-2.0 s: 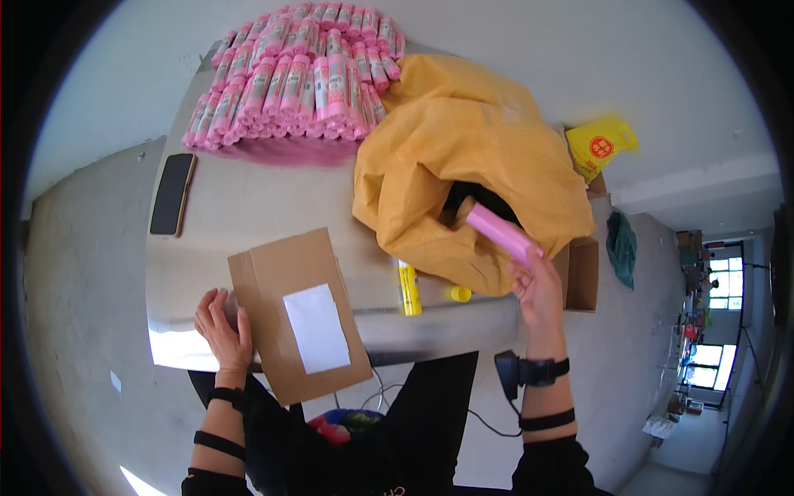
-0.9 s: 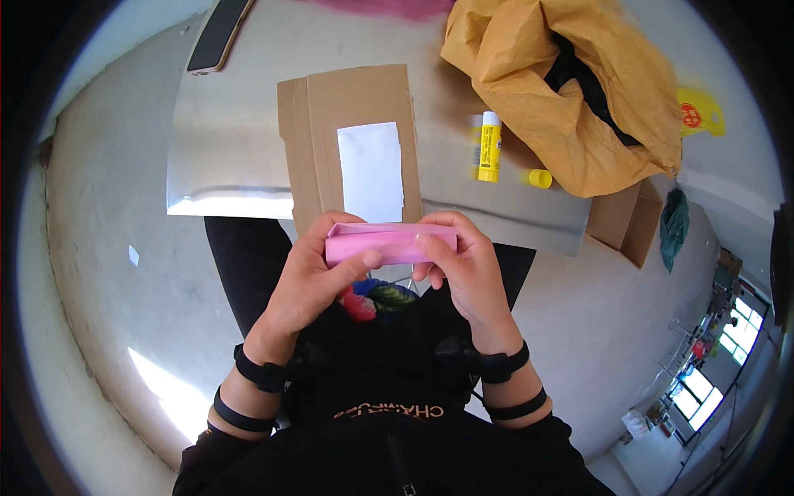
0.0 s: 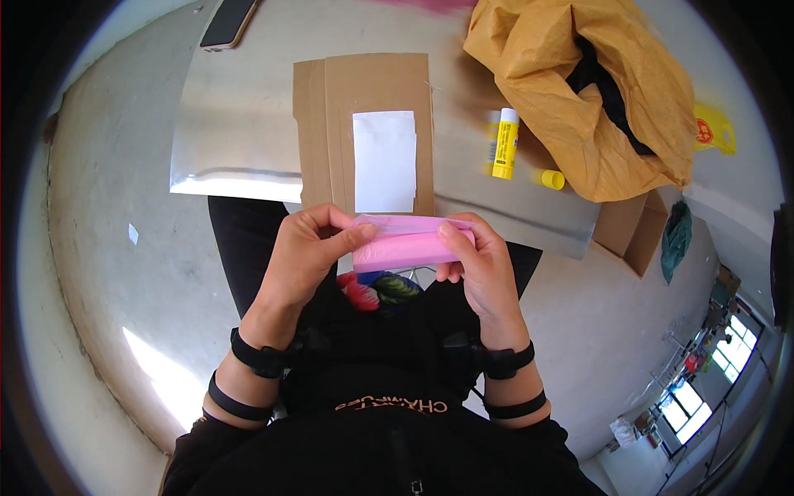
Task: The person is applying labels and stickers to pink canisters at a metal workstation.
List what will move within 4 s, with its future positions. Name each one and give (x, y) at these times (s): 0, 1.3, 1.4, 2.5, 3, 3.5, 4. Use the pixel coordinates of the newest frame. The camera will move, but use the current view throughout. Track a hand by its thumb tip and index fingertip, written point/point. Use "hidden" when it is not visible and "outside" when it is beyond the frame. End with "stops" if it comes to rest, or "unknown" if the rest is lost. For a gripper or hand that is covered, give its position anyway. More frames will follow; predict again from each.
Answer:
pink roll: (409, 246) (402, 244) (402, 243) (386, 193) stops
left hand: (369, 228)/(362, 237) (376, 262)/(375, 226) (377, 264)/(377, 233) (346, 204)/(330, 193) (372, 212)/(382, 211) (375, 210)/(370, 198) (379, 210)/(381, 204)
right hand: (444, 226)/(435, 225) (438, 238)/(432, 226) (439, 238)/(433, 225) (407, 204)/(410, 184) (407, 200)/(407, 181) stops

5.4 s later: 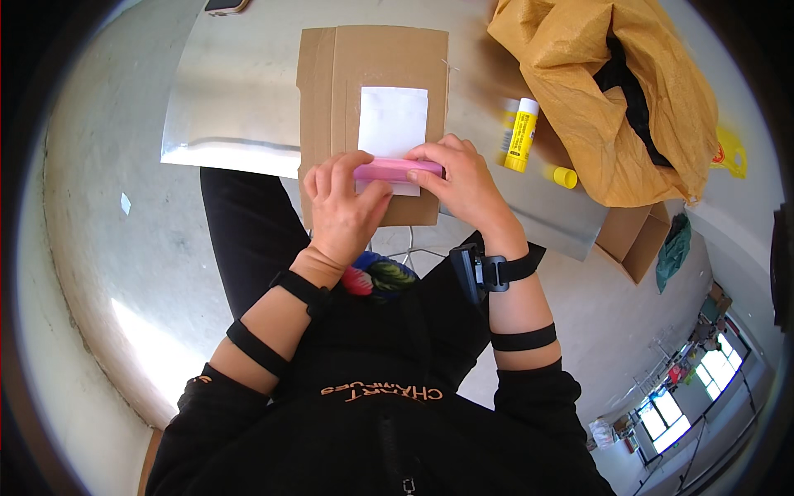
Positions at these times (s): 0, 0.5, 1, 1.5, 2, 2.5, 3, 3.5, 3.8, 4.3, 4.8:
pink roll: (393, 170) (393, 168) (395, 165) (395, 161) (392, 161) (391, 162) (390, 162) (387, 161) (394, 159) (396, 159) (396, 152)
left hand: (382, 197)/(384, 187) (382, 196)/(386, 189) (380, 179)/(379, 172) (382, 167)/(379, 162) (366, 175)/(362, 158) (365, 172)/(356, 170) (371, 170)/(360, 168) (363, 164)/(354, 161) (376, 184)/(393, 164) (373, 174)/(395, 153) (372, 166)/(389, 140)
right hand: (412, 175)/(412, 163) (410, 173)/(409, 161) (412, 174)/(415, 157) (406, 178)/(417, 151) (407, 177)/(415, 153) (406, 178)/(414, 152) (411, 177)/(417, 153) (411, 167)/(414, 148) (413, 164)/(415, 150) (429, 167)/(437, 149) (408, 168)/(408, 146)

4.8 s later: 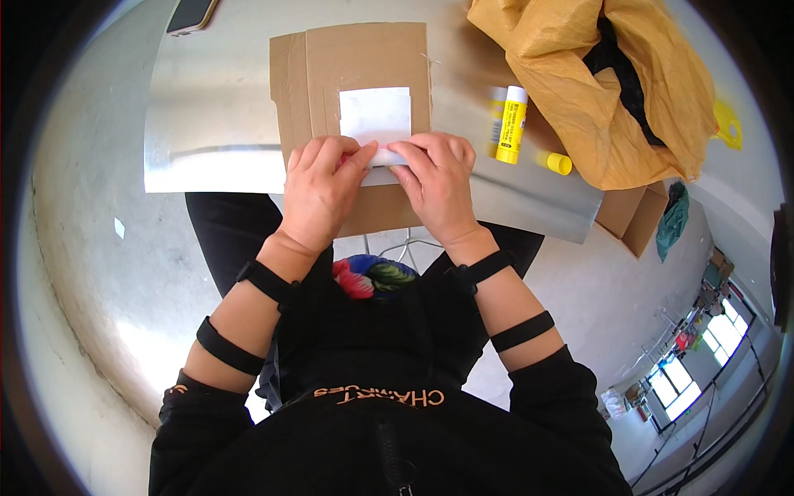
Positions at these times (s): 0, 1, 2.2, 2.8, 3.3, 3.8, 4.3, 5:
pink roll: (382, 155) (373, 147) (397, 255) (412, 295) (422, 291) (427, 300) (421, 307) (424, 283)
printed label with white back: (382, 153) (370, 147) (400, 254) (404, 296) (414, 295) (417, 310) (411, 322) (420, 295)
left hand: (359, 172)/(374, 145) (361, 180)/(342, 155) (373, 255)/(374, 249) (390, 312)/(412, 276) (379, 300)/(414, 262) (390, 324)/(434, 287) (391, 333)/(432, 301) (376, 321)/(414, 282)
right hand: (397, 169)/(394, 148) (390, 157)/(386, 140) (457, 254)/(512, 199) (429, 295)/(427, 269) (444, 290)/(441, 225) (452, 293)/(455, 240) (449, 301)/(443, 239) (465, 260)/(427, 238)

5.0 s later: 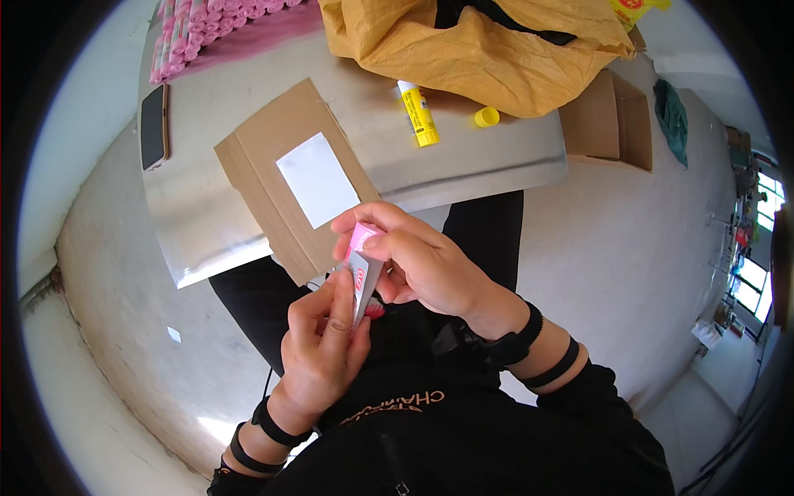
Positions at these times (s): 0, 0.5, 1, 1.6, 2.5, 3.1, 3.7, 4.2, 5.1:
pink roll: (361, 273) (366, 268) (362, 260) (365, 239) (352, 245) (345, 253) (367, 238) (345, 224) (333, 193)
printed label with white back: (361, 284) (365, 276) (360, 268) (362, 248) (351, 244) (345, 252) (365, 241) (344, 224) (333, 193)
left hand: (352, 322)/(347, 274) (363, 317)/(355, 275) (362, 308)/(344, 257) (375, 287)/(344, 232) (368, 274)/(371, 285) (358, 275)/(372, 279) (365, 268)/(353, 228) (328, 240)/(318, 226) (354, 216)/(304, 166)
right hand: (372, 238)/(343, 236) (348, 276)/(343, 227) (343, 247)/(340, 220) (351, 215)/(357, 203) (337, 251)/(344, 195) (353, 193)/(336, 202) (360, 208)/(369, 203) (354, 214)/(358, 206) (338, 175)/(346, 135)

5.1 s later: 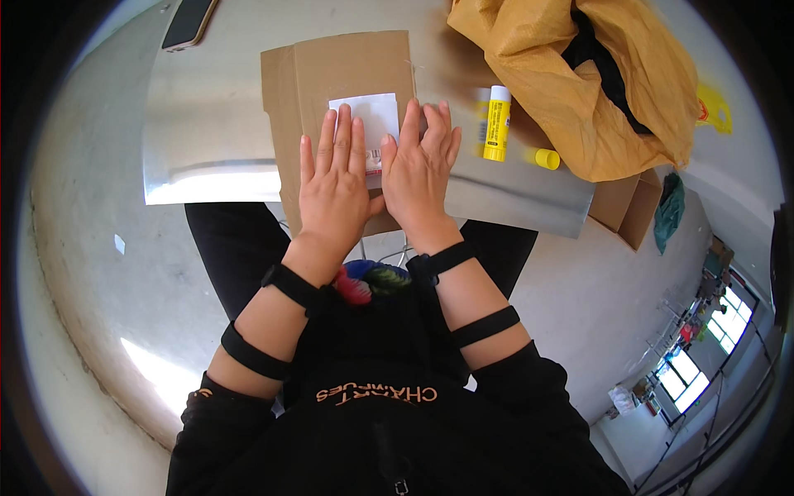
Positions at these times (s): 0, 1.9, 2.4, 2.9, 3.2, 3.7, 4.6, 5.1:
pink roll: (373, 161) (393, 201) (390, 202) (385, 216) (380, 220) (372, 214) outside hidden
printed label with white back: (373, 161) (392, 203) (385, 209) (382, 221) (379, 220) (372, 212) outside hidden
left hand: (381, 192)/(358, 119) (388, 234)/(401, 215) (389, 236)/(399, 212) (392, 225)/(402, 234) (388, 253)/(404, 245) (380, 266)/(401, 233) (250, 132)/(246, 115) (256, 132)/(251, 110)
right hand: (385, 143)/(415, 108) (396, 221)/(384, 161) (405, 170)/(380, 164) (398, 173)/(373, 174) (404, 166)/(369, 175) (393, 164)/(375, 155) outside unknown

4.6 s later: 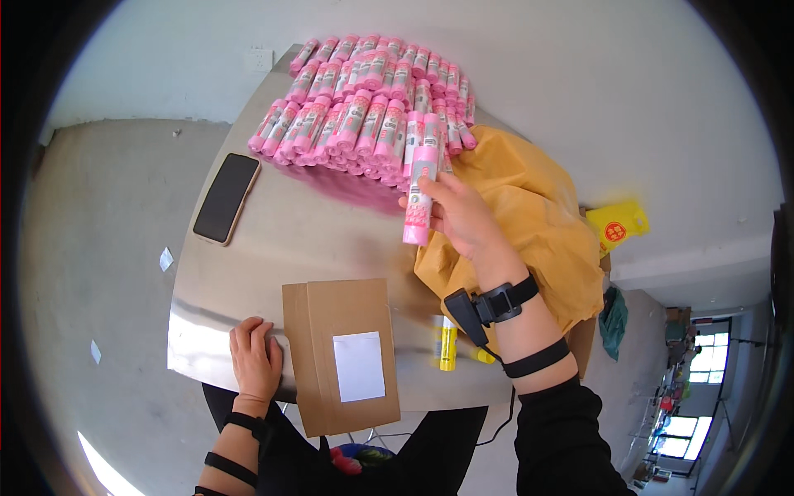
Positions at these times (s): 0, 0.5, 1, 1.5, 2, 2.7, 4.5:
pink roll: (421, 195) (466, 90) (450, 110) (425, 134) (426, 143) (447, 156) (447, 156)
printed label with white back: (421, 195) (462, 91) (444, 113) (434, 127) (428, 136) (447, 156) (447, 156)
labeled pink roll: hidden hidden hidden hidden (455, 126) (468, 115) (440, 121)
right hand: (419, 177)/(412, 179) (486, 99)/(488, 80) (465, 108)/(466, 104) (421, 153)/(406, 136) (421, 147)/(441, 140) (475, 122)/(462, 104) (425, 135)/(443, 119)

